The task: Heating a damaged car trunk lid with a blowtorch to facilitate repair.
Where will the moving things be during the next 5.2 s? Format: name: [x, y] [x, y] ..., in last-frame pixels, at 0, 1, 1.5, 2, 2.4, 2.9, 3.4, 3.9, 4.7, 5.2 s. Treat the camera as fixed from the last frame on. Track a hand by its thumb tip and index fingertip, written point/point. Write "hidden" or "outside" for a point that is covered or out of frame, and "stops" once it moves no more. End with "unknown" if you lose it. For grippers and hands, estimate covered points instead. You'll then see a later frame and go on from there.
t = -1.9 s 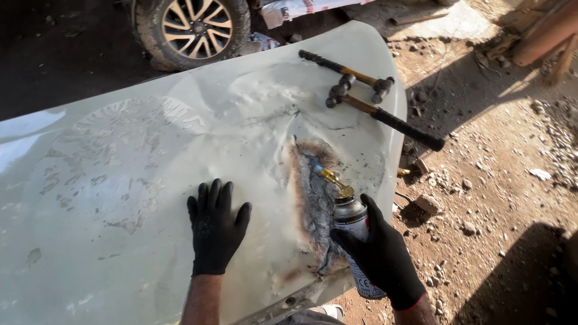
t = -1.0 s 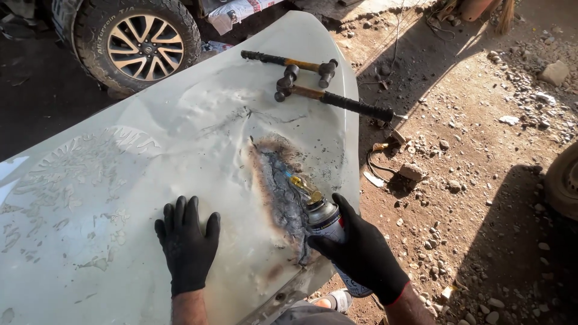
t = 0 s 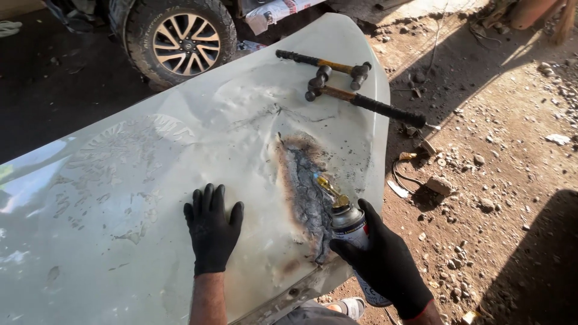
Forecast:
gas canister blowtorch with brass nozzle: [354, 240] [345, 243] [345, 239] [341, 239] [342, 238] [342, 239] [353, 238] [351, 239] [365, 234] [376, 232]
left hand: [238, 206]/[219, 188] [237, 206]/[218, 188] [238, 206]/[218, 188] [239, 206]/[218, 187] [239, 206]/[219, 188] [238, 206]/[218, 187] [238, 206]/[218, 187] [238, 206]/[218, 188] [233, 204]/[211, 186] [227, 201]/[205, 188]
right hand: [333, 247]/[364, 199] [324, 248]/[354, 202] [324, 245]/[354, 201] [321, 246]/[349, 201] [321, 244]/[348, 199] [322, 246]/[349, 201] [331, 244]/[360, 201] [328, 246]/[356, 203] [349, 245]/[366, 197] [362, 242]/[374, 194]

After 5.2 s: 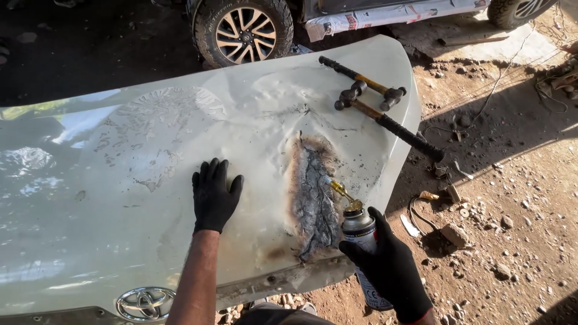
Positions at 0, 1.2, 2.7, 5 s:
gas canister blowtorch with brass nozzle: [362, 243] [347, 233] [346, 238] [353, 244]
left hand: [239, 180]/[224, 162] [238, 180]/[224, 162] [239, 179]/[224, 161] [251, 231]/[253, 211]
right hand: [346, 248]/[372, 207] [329, 234]/[357, 206] [329, 239]/[358, 208] [338, 287]/[362, 250]

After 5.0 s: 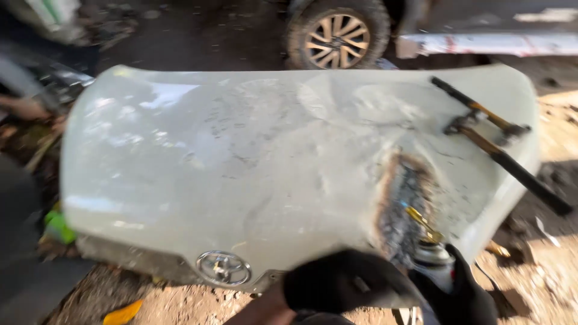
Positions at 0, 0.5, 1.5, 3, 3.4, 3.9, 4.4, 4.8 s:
gas canister blowtorch with brass nozzle: [434, 274] [419, 285] [454, 299] [450, 299] [444, 293] [423, 280] [420, 277] [421, 275]
left hand: [348, 242]/[351, 221] [254, 191]/[243, 168] [249, 166]/[229, 153] stops
right hand: [412, 317]/[443, 283] [395, 283]/[445, 252] [429, 299]/[475, 264] [426, 297]/[468, 262] [419, 292]/[460, 258] [397, 281]/[447, 244] [393, 277]/[439, 241] [396, 275]/[442, 239]

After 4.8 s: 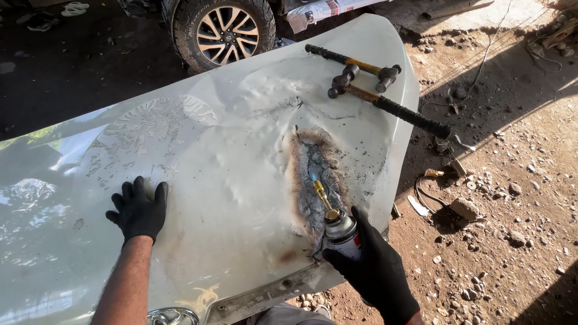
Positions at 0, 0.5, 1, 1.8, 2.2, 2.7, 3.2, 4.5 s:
gas canister blowtorch with brass nozzle: [345, 246] [343, 245] [347, 242] [345, 237] [344, 234] [346, 230] [345, 229] [353, 218]
right hand: [323, 255]/[357, 205] [321, 254]/[355, 206] [325, 250]/[359, 203] [323, 245]/[358, 197] [323, 242]/[357, 195] [326, 240]/[359, 195] [325, 240]/[358, 192] [335, 210]/[347, 187]

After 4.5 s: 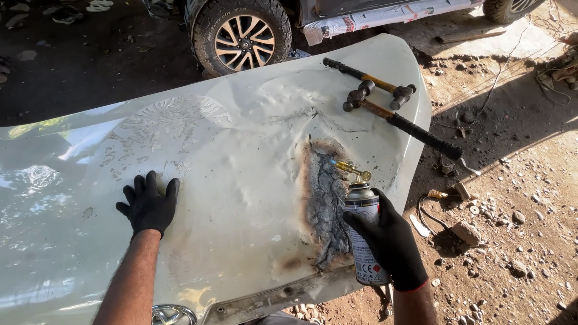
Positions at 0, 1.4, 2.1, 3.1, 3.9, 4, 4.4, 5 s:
right hand: [347, 216]/[359, 194] [339, 217]/[363, 188] [341, 220]/[368, 190] [339, 222]/[362, 193] [342, 222]/[369, 189] stops

